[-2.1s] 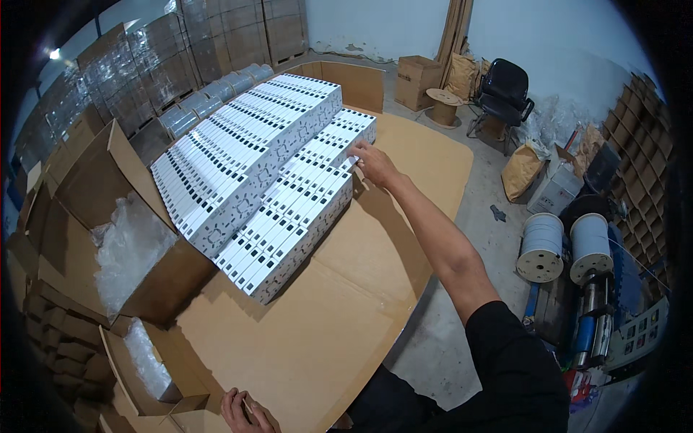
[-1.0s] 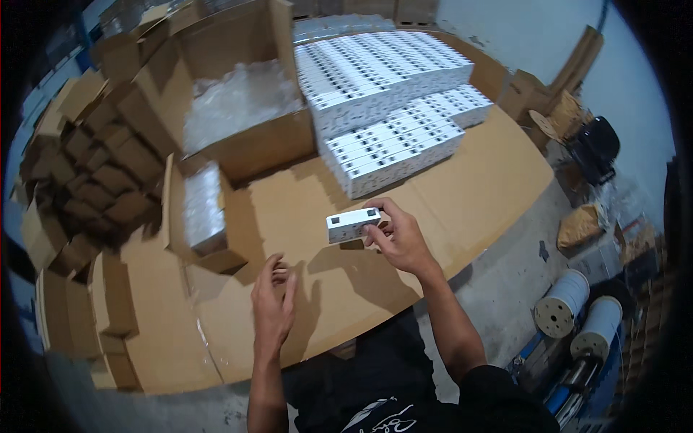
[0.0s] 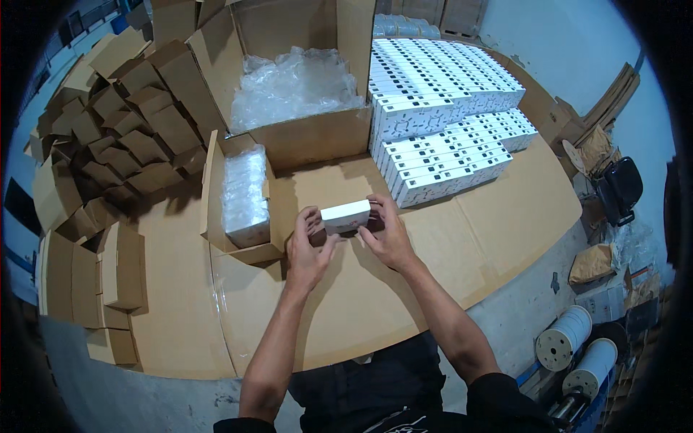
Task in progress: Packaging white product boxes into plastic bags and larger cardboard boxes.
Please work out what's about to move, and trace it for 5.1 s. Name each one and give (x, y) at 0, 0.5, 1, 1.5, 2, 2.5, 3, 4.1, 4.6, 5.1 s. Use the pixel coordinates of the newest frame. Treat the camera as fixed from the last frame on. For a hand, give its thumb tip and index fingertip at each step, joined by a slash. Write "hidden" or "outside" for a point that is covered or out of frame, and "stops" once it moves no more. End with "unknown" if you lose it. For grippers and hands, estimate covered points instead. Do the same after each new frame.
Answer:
clear plastic bag: hidden hidden hidden (261, 59) (247, 24) (296, 38) (351, 269) (365, 282) (351, 279) (344, 287)
left hand: (333, 234)/(317, 210) (324, 113)/(312, 103) (274, 55)/(269, 55) (268, 51)/(262, 56) (253, 33)/(251, 34) (269, 42)/(263, 34) (338, 278)/(327, 255) (327, 281)/(331, 289) (318, 271)/(326, 277) (310, 269)/(313, 273)
right hand: (362, 229)/(371, 199) (378, 249)/(377, 226) (371, 254)/(375, 230) (373, 252)/(377, 227) (371, 250)/(375, 225) (373, 247)/(376, 222) (366, 270)/(366, 255) (396, 250)/(390, 255) (362, 272)/(355, 270) (370, 276)/(372, 273)

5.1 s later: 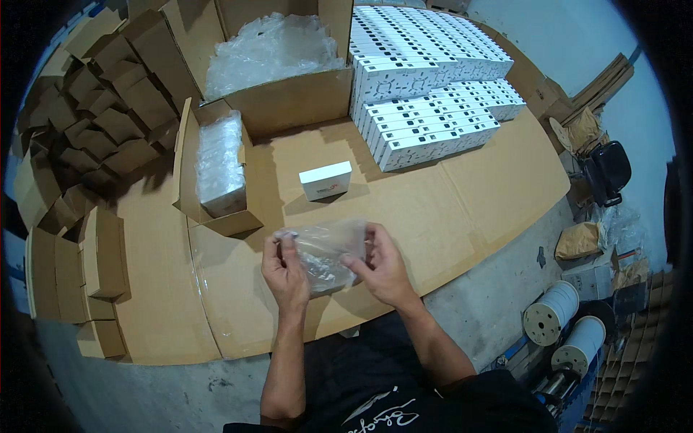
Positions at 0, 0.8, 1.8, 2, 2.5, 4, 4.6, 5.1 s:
white product box: (326, 181) (326, 181) (326, 181) (326, 181) (326, 181) (329, 198) (324, 211) (310, 205)
clear plastic bag: (326, 255) (331, 252) (333, 259) (333, 259) (321, 238) (322, 240) (323, 241) (315, 237)
left hand: (289, 237)/(293, 242) (338, 262)/(320, 251) (344, 273)/(326, 251) (343, 279)/(328, 267) (328, 262)/(317, 250) (324, 257)/(310, 247) (321, 250)/(306, 235) (294, 214)/(299, 213)
right hand: (353, 243)/(355, 240) (338, 237)/(337, 222) (327, 243)/(327, 238) (319, 233)/(312, 228) (362, 176)/(352, 152) (354, 192)/(362, 180) (341, 197)/(342, 187) (341, 219)/(337, 202)

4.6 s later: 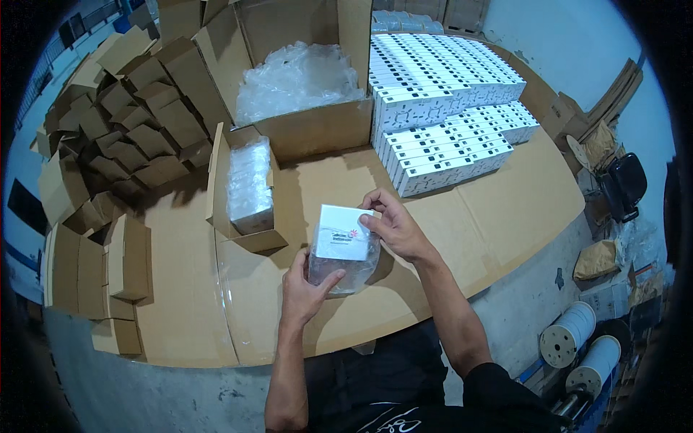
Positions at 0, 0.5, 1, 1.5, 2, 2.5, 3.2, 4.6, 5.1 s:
white product box: (344, 233) (333, 227) (339, 236) (335, 242) (345, 251) (342, 252) (344, 249) (287, 193) (254, 216)
clear plastic bag: (343, 261) (336, 257) (339, 248) (332, 240) (342, 251) (339, 252) (340, 248) (285, 190) (250, 216)
left hand: (341, 269)/(327, 255) (317, 234)/(322, 234) (309, 231)/(315, 219) (292, 234)/(304, 215) (328, 249)/(329, 242) (328, 248)/(328, 241) (322, 236)/(306, 228) (334, 290)/(326, 269) (335, 289)/(329, 271)
right hand: (361, 220)/(362, 211) (361, 241)/(357, 224) (368, 226)/(355, 213) (353, 238)/(353, 218) (361, 242)/(355, 234) (359, 246)/(354, 242) (362, 246)/(358, 230) (324, 204)/(321, 188) (291, 216)/(280, 200)

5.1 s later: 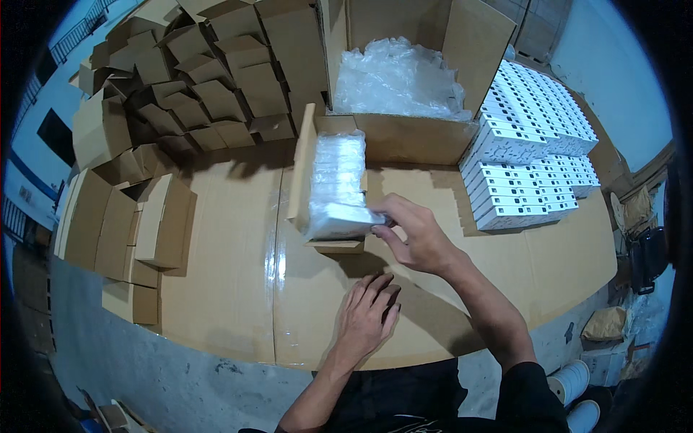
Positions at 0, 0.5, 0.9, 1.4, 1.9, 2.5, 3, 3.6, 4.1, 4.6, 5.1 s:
white product box: (348, 221) (338, 222) (329, 236) (328, 237) (334, 234) stops
clear plastic bag: (344, 221) (336, 222) (329, 235) (328, 236) (334, 234) stops
white product box: hidden hidden hidden hidden hidden (546, 139) (556, 164) (462, 251) (423, 231) (423, 235) (431, 239)
left hand: (397, 307)/(396, 287) (396, 305)/(394, 288) (396, 306)/(397, 287) (386, 303)/(386, 287) (381, 304)/(384, 290) (387, 298)/(387, 286) (379, 302)/(381, 288) (409, 260)/(414, 245) (404, 242)/(397, 215) (402, 246)/(395, 219) (446, 156)/(435, 139)
right hand: (380, 227)/(374, 209) (367, 233)/(364, 215) (356, 240)/(343, 229) (354, 235)/(340, 224) (530, 192)/(532, 171) (542, 151)/(548, 136) (560, 173)/(562, 159) (470, 257)/(474, 237) (437, 242)/(443, 228) (436, 248)/(445, 229) (443, 270)/(449, 248)

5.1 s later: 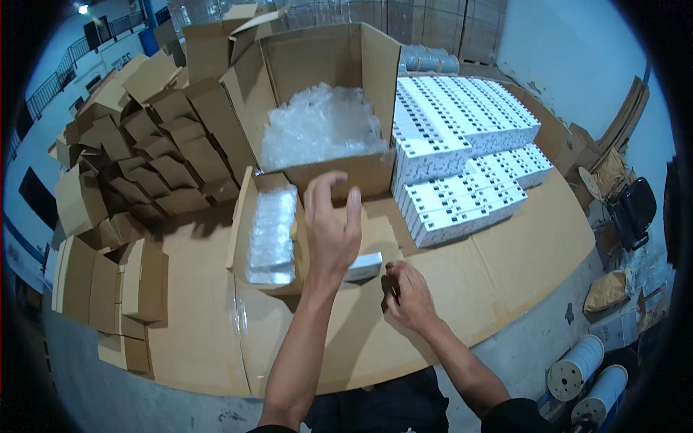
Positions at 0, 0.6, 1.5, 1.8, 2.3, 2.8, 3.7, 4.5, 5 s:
clear plastic bag: hidden hidden (335, 65) (336, 50) (357, 298) (363, 317) (351, 314) (361, 319) (359, 320)
left hand: (351, 192)/(340, 179) (325, 93)/(322, 87) (330, 48)/(324, 48) (312, 42)/(310, 49) (331, 302)/(330, 297) (334, 334)/(328, 319) (327, 301)/(326, 299) (364, 332)/(356, 322) (364, 329)/(353, 317)
right hand: (392, 293)/(392, 272) (385, 297)/(386, 274) (385, 293)/(388, 271) (387, 291)/(389, 267) (384, 306)/(382, 295) (385, 289)/(383, 291) (381, 319)/(386, 308) (388, 299)/(388, 290) (374, 312)/(370, 300)

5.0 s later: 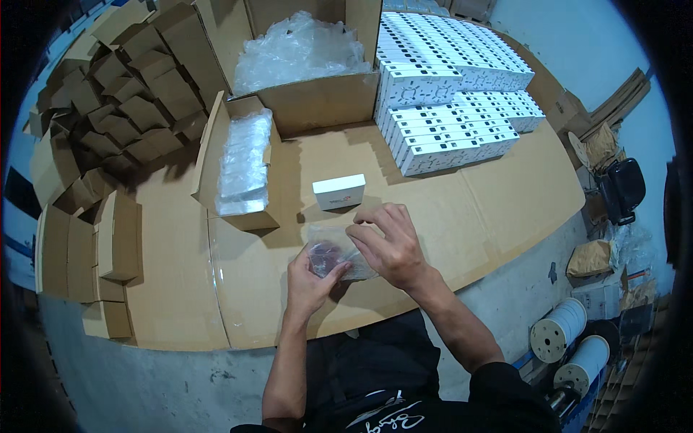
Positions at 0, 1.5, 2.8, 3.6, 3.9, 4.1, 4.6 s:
white product box: (339, 193) (339, 193) (347, 176) (344, 218) (342, 220) (341, 227) (345, 229)
clear plastic bag: (341, 252) (339, 246) (334, 241) (338, 242) (340, 245) (343, 243) (345, 223)
left hand: (347, 264)/(334, 251) (339, 264)/(334, 255) (332, 257)/(323, 245) (334, 257)/(324, 243) (327, 242)/(323, 233) (330, 234)/(329, 229) (329, 222)/(328, 215)
right hand: (358, 242)/(353, 227) (357, 221)/(338, 194) (382, 186)/(388, 179) (371, 205)/(373, 196) (369, 208)/(371, 199) (367, 209)/(366, 202) (366, 214)/(358, 208)

